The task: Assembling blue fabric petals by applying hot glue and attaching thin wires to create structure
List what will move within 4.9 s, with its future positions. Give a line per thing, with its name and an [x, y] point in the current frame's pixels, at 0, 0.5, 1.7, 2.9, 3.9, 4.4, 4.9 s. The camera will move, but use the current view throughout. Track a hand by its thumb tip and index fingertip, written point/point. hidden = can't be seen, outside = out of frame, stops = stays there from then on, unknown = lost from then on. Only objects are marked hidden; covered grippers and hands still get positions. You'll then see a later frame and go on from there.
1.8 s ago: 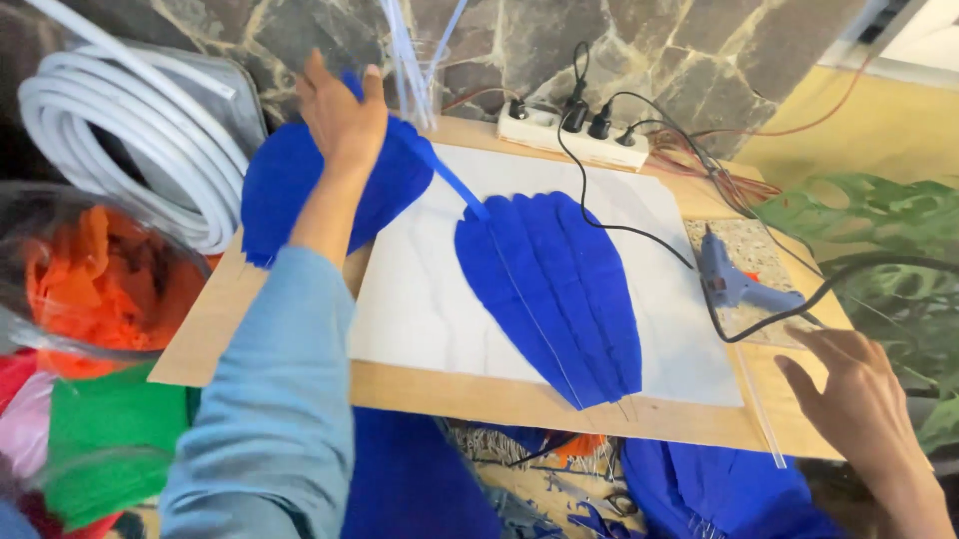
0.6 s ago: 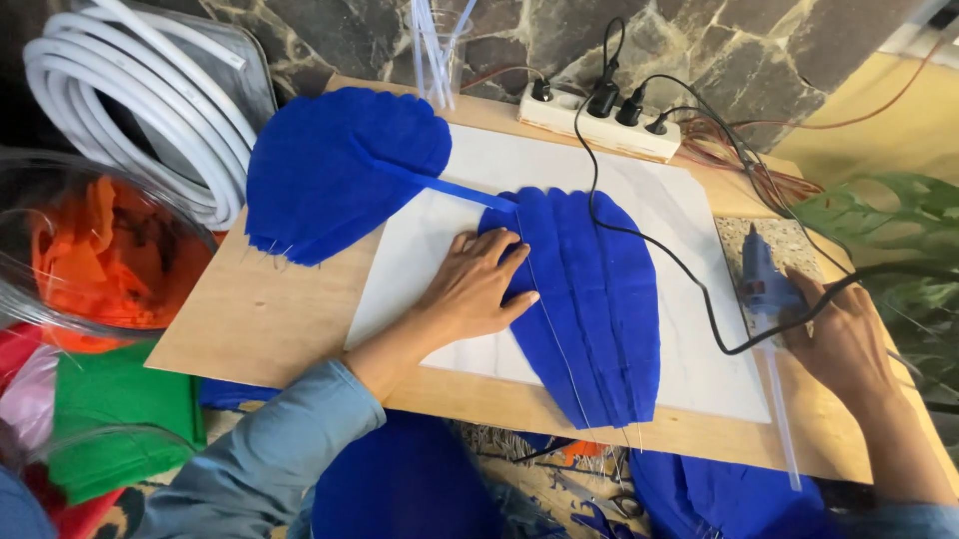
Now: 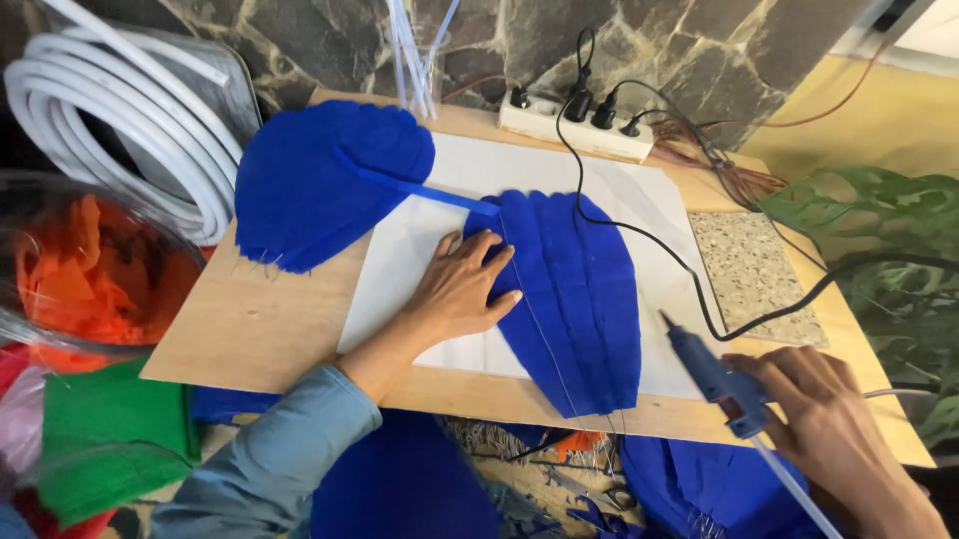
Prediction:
blue hot glue gun: [724, 383] [626, 337] [544, 208] [550, 213] [555, 210] [559, 216] [557, 222]
left hand: [517, 294]/[507, 248] [514, 295]/[509, 247] [505, 291]/[500, 256] [513, 294]/[512, 257] [509, 303]/[514, 264] [508, 312]/[511, 270] [509, 313]/[509, 271]
right hand: [742, 410]/[732, 364] [650, 358]/[640, 324] [552, 230]/[593, 248] [552, 233]/[593, 247] [547, 230]/[580, 243] [561, 236]/[593, 253] [559, 240]/[592, 250]

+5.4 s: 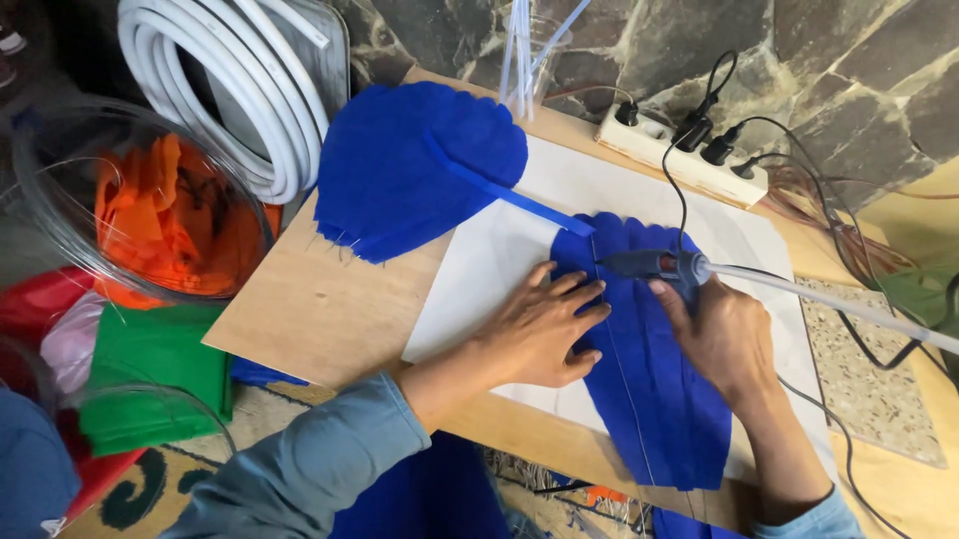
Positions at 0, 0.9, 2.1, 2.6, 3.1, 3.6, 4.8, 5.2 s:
blue hot glue gun: [667, 266] [669, 267] [672, 263] [677, 250] [659, 253] [675, 252] [683, 278] [681, 284]
right hand: [656, 291]/[698, 312] [655, 289]/[697, 306] [658, 282]/[696, 313] [668, 269]/[695, 300] [649, 271]/[687, 298] [658, 271]/[689, 302] [680, 301]/[706, 325] [676, 302]/[706, 325]

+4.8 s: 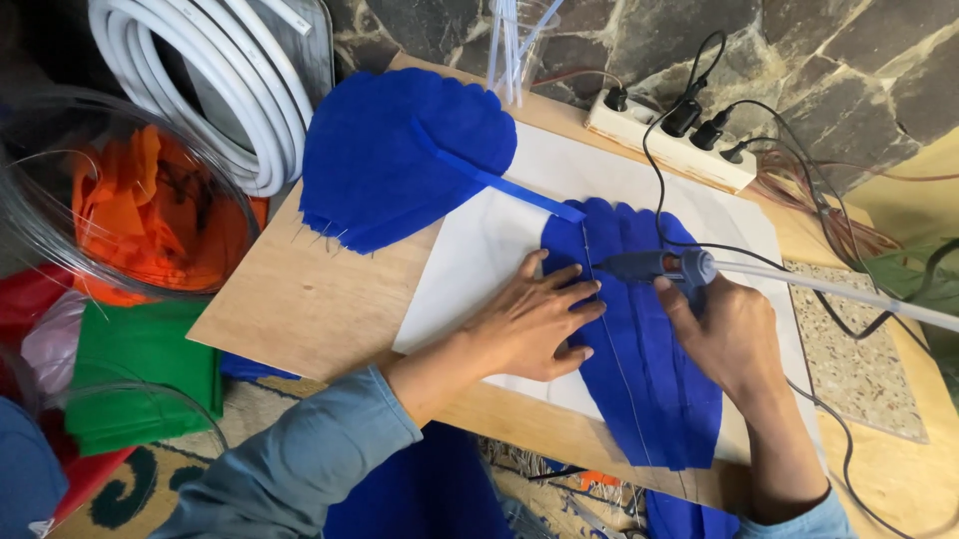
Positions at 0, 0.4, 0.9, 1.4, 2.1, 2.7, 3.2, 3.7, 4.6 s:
blue hot glue gun: [670, 266] [667, 272] [662, 269] [665, 269] [658, 268] [657, 271] [654, 335] [848, 413] [857, 378]
right hand: [667, 289]/[693, 312] [664, 290]/[693, 312] [663, 286]/[700, 319] [665, 288]/[697, 311] [659, 287]/[688, 309] [662, 289]/[693, 296] [680, 362]/[678, 329] [863, 451]/[864, 398] unknown

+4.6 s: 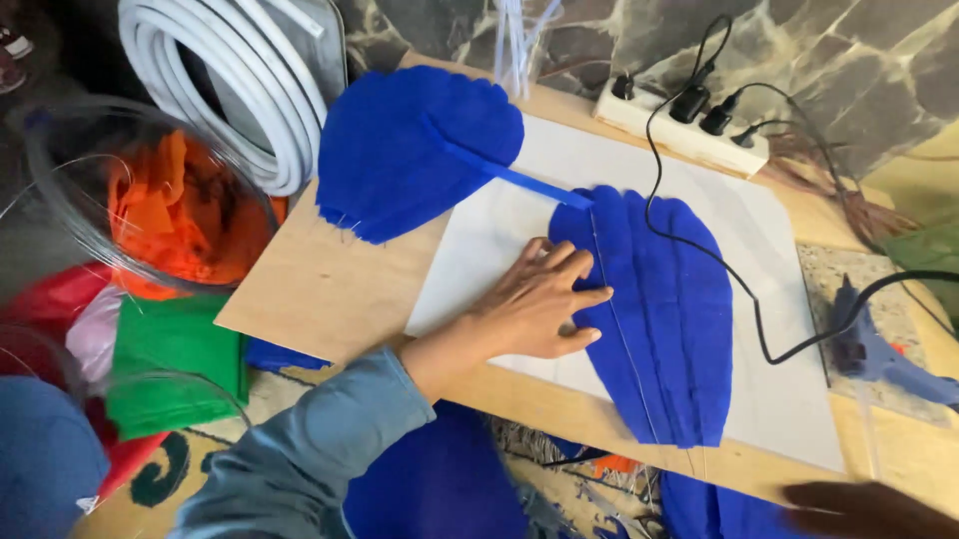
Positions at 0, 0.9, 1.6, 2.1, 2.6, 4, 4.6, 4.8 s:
narrow blue fabric strip: [498, 171] [556, 163] [621, 266] [616, 271] [605, 324] stops

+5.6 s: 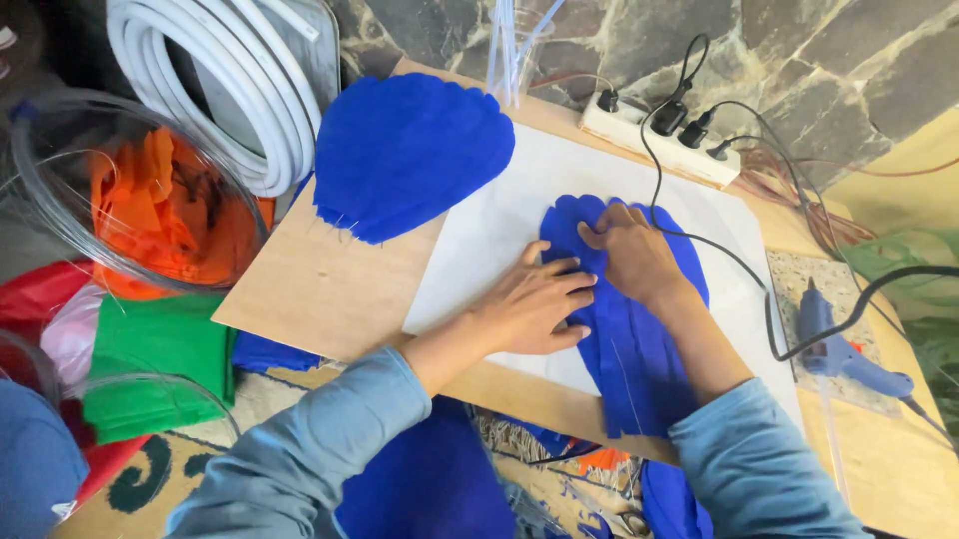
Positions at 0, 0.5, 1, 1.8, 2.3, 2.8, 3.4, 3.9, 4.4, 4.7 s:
blue hot glue gun: [830, 350] [830, 350] [830, 350] [830, 350] [830, 350] [825, 350] [774, 423] [695, 326] [680, 302] [670, 293]
narrow blue fabric strip: [599, 326] [599, 326] [599, 326] [562, 251] [546, 229] stops
left hand: [584, 330]/[590, 296] [583, 329]/[589, 299] [583, 330]/[592, 295] [552, 263]/[540, 228] [594, 349]/[597, 316] [593, 349]/[607, 319] [597, 347]/[609, 321] [602, 316]/[607, 301] [606, 315]/[604, 261] [606, 316]/[599, 249]
right hand: [620, 263]/[585, 238] [627, 274]/[593, 273] [668, 366]/[634, 335] [662, 388]/[628, 348] [869, 390]/[864, 366] [851, 382]/[859, 341] [790, 461]/[791, 415] [687, 359]/[697, 343] [670, 332]/[685, 336] [652, 319]/[682, 343]

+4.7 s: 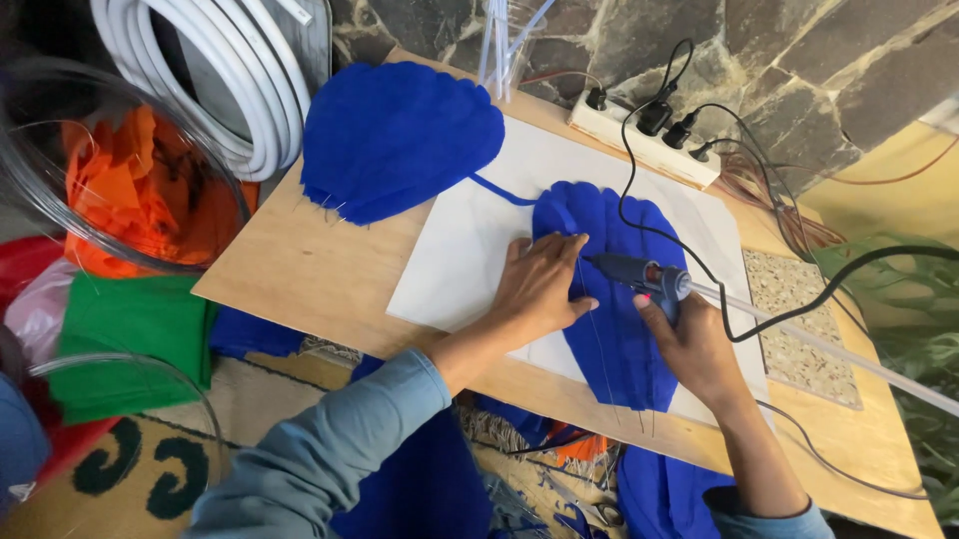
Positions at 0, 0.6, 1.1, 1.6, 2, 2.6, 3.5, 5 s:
blue hot glue gun: [649, 277] [642, 271] [644, 271] [644, 274] [651, 292] [665, 295] [654, 286] [646, 279]
left hand: [588, 300]/[583, 235] [588, 299]/[579, 230] [587, 298]/[577, 228] [586, 298]/[576, 227] [591, 303]/[589, 277] [596, 352]/[595, 318] stops
right hand: [632, 302]/[659, 327] [626, 299]/[659, 325] [627, 300]/[660, 324] [628, 302]/[660, 326] [631, 311]/[648, 302] [634, 316]/[663, 342] [644, 316]/[674, 336] [632, 306]/[668, 321]

